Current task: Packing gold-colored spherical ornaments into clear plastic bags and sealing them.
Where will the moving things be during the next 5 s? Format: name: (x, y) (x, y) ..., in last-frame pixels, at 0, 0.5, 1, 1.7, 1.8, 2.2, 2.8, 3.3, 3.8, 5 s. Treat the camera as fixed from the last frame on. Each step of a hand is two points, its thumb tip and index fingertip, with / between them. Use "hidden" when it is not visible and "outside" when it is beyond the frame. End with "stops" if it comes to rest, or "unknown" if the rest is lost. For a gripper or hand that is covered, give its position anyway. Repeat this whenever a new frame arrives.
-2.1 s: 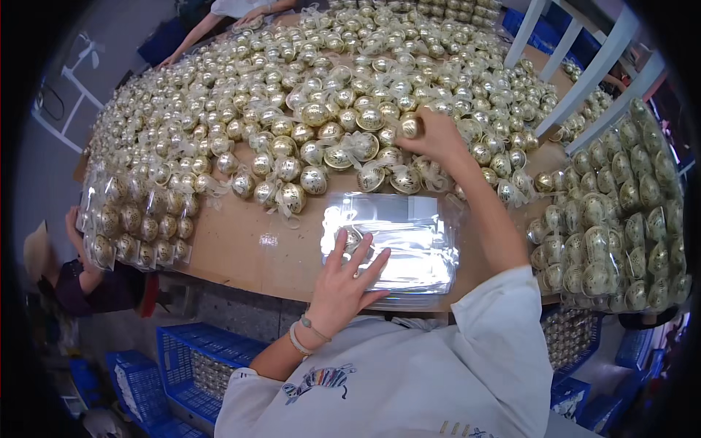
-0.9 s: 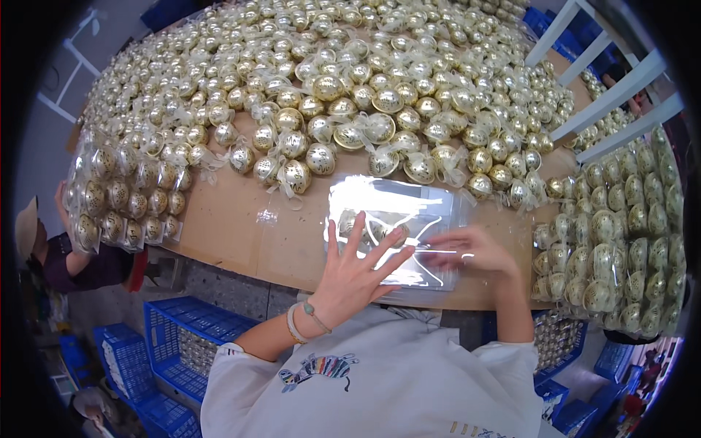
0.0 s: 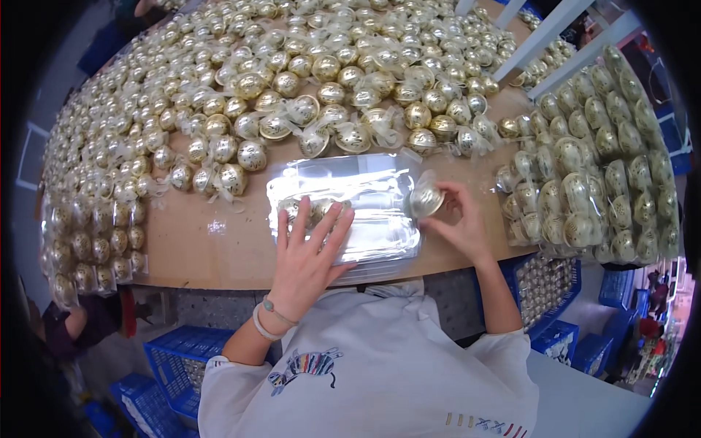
gold ball ornament: (426, 199) (484, 205) (469, 291) (381, 215) (392, 220) (310, 321) hidden hidden hidden hidden
gold ball ornament: hidden hidden hidden hidden hidden hidden hidden hidden (297, 91) (338, 248)
left hand: (349, 267)/(351, 214) (353, 266)/(358, 221) (331, 246)/(345, 203) (306, 228)/(313, 187) (323, 225)/(333, 184) (319, 315)/(313, 298) (244, 208)/(251, 195) (337, 334)/(332, 325) (355, 273)/(352, 217) (351, 273)/(371, 240)
right hand: (428, 219)/(443, 186) (475, 219)/(495, 197) (462, 295)/(476, 291) (379, 212)/(383, 213) (385, 218)/(384, 214) (315, 334)/(305, 311) (369, 306)/(366, 298) (394, 230)/(386, 214) (288, 112)/(302, 78) (345, 161)/(369, 143)

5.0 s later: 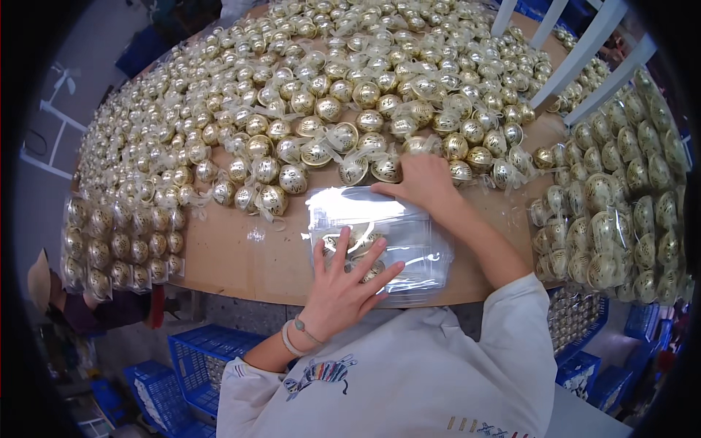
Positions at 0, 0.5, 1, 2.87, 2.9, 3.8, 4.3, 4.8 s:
clear plastic bag: (378, 246) (381, 248) (378, 244) (384, 243) (383, 242) (378, 247) (388, 244) (393, 243)
gold ball ornament: (386, 168) (427, 252) (399, 237) (399, 235) (399, 235) (397, 235) (369, 233) (371, 241)
gold ball ornament: (459, 172) (459, 172) (459, 172) (471, 195) (466, 183) (452, 174) stops
gold ball ornament: hidden hidden hidden hidden hidden (412, 268) (420, 244) (411, 246)
left hand: (380, 295)/(401, 267) (376, 299)/(398, 272) (391, 297)/(399, 259) (392, 296)/(402, 260) (392, 296)/(402, 260) (397, 291)/(401, 233) (413, 298)/(324, 258) (388, 203)/(395, 188)
right hand: (382, 186)/(406, 169) (438, 277)/(438, 237) (460, 215)/(461, 188) (469, 215)/(479, 191) (466, 210)/(479, 185) (425, 284)/(423, 250) (397, 280)/(432, 207) (388, 282)/(408, 213)

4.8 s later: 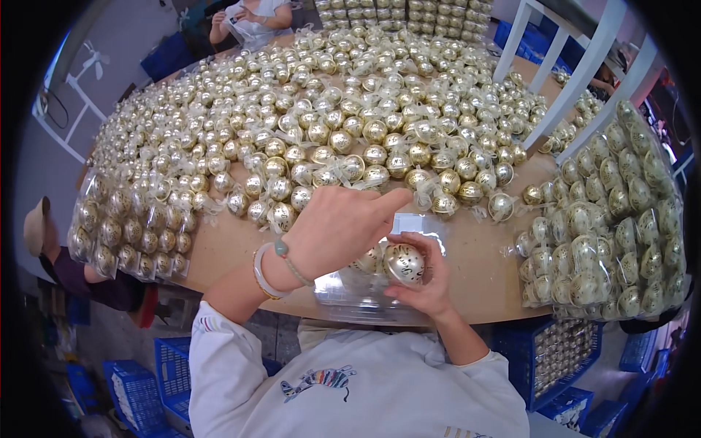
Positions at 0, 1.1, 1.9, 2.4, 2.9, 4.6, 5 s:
clear plastic bag: (389, 257) (379, 268) (376, 263) (380, 268) (504, 257) hidden hidden
left hand: (387, 222)/(394, 210) (363, 286)/(351, 276) (356, 251)/(352, 231) (382, 293)/(382, 272) (471, 273)/(493, 232) (386, 215)/(378, 216) (402, 245)/(391, 242)
right hand: (382, 296)/(403, 236) (416, 287)/(418, 277) (394, 267)/(394, 254) (401, 296)/(400, 273) (449, 306)/(503, 267) (409, 266)/(419, 255) (417, 275)/(411, 266)

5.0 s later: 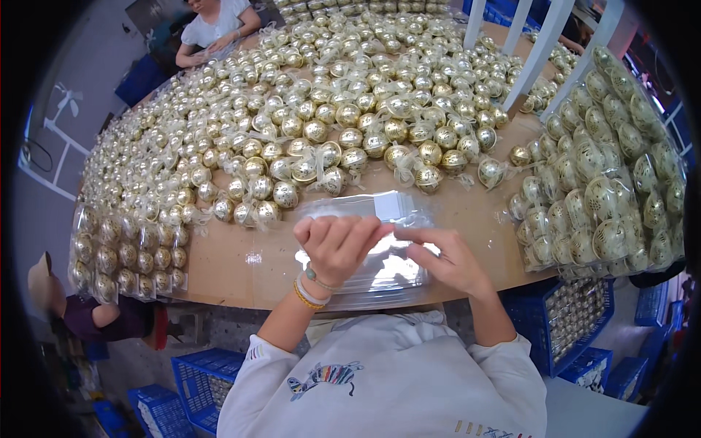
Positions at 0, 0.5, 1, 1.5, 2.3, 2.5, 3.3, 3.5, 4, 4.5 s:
clear plastic bag: (367, 246) (373, 253) (364, 251) (364, 252) (343, 236) (346, 231) (361, 253) (361, 255) (363, 256) (347, 247)
left hand: (384, 223)/(372, 222) (399, 262)/(386, 249) (373, 249)/(370, 216) (381, 304)/(394, 266) (249, 201)/(266, 131) (293, 176)/(297, 126) (362, 285)/(347, 277) (377, 281)/(373, 271) (363, 269)/(357, 250) (284, 261)/(277, 244)
right hand: (406, 252)/(400, 244) (392, 271)/(372, 255) (438, 234)/(433, 222) (422, 243)/(434, 211) (373, 240)/(397, 164) (388, 235)/(416, 165) (417, 264)/(415, 257) (403, 276)/(396, 260) (400, 271)/(396, 257) (389, 269)/(392, 218)

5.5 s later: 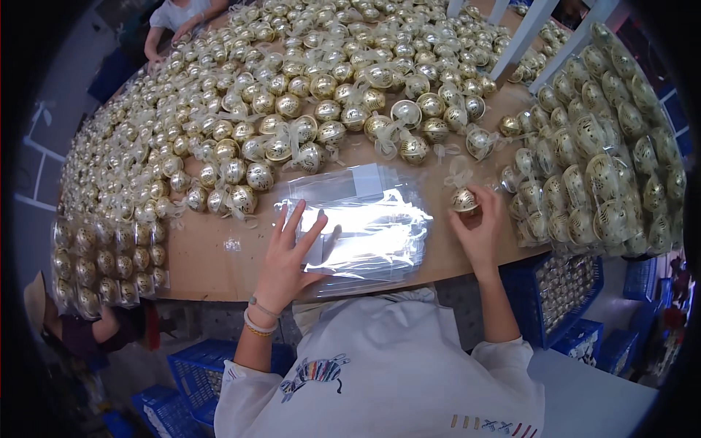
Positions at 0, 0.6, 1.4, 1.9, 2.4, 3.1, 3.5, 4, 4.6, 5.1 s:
gold ball ornament: (464, 200) (402, 261) (295, 230) (291, 223) stops
gold ball ornament: hidden hidden hidden (277, 130) (418, 146) (339, 246) hidden hidden hidden hidden
gold ball ornament: hidden hidden hidden hidden hidden hidden (384, 77) (407, 226) (336, 220) (332, 218)
gold ball ornament: (379, 128) (379, 128) (379, 128) (379, 128) (379, 128) (379, 128) (379, 128) (379, 128) (379, 128) (428, 141)
left hand: (326, 276)/(326, 219) (331, 279)/(333, 222) (347, 277)/(335, 224) (358, 273)/(345, 224) (347, 276)/(323, 217) (355, 278)/(339, 226) (356, 275)/(347, 227) stops
right hand: (453, 212)/(463, 189) (403, 266)/(405, 232) (387, 224)/(369, 207) (280, 140)/(275, 121) (415, 174)/(425, 134) (353, 267)/(336, 249) (364, 77)/(400, 86) (417, 246)/(414, 212) (395, 200)/(389, 188) (410, 170)/(425, 131)

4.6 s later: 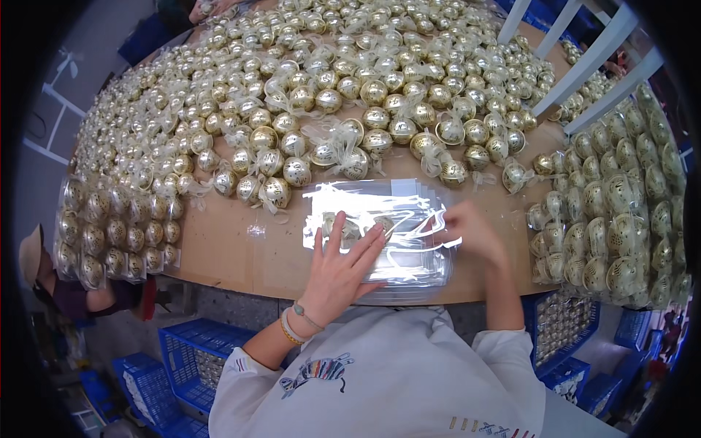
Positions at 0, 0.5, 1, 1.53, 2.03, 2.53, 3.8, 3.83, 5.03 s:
gold ball ornament: (425, 147) (474, 169) (400, 250) (366, 260) hidden hidden hidden hidden hidden
gold ball ornament: (476, 158) (476, 158) (476, 158) (476, 158) (488, 175) (435, 240) (406, 223) (405, 223) (399, 222)
gold ball ornament: hidden hidden hidden (478, 133) (478, 133) (478, 133) (478, 133) (478, 133) (400, 257)
left hand: (379, 286)/(381, 238) (383, 285)/(384, 235) (381, 283)/(396, 237) (375, 285)/(396, 254) (377, 284)/(399, 254) (377, 282)/(400, 251) (385, 282)/(402, 248) (386, 282)/(402, 248) (393, 275)/(410, 214)
right hand: (432, 219)/(426, 207) (452, 193)/(474, 160) (416, 269)/(408, 241) (447, 234)/(444, 223) (482, 188)/(487, 163) (432, 261)/(445, 221) (418, 228)/(412, 225) (415, 229)/(409, 228) (424, 256)/(418, 237)

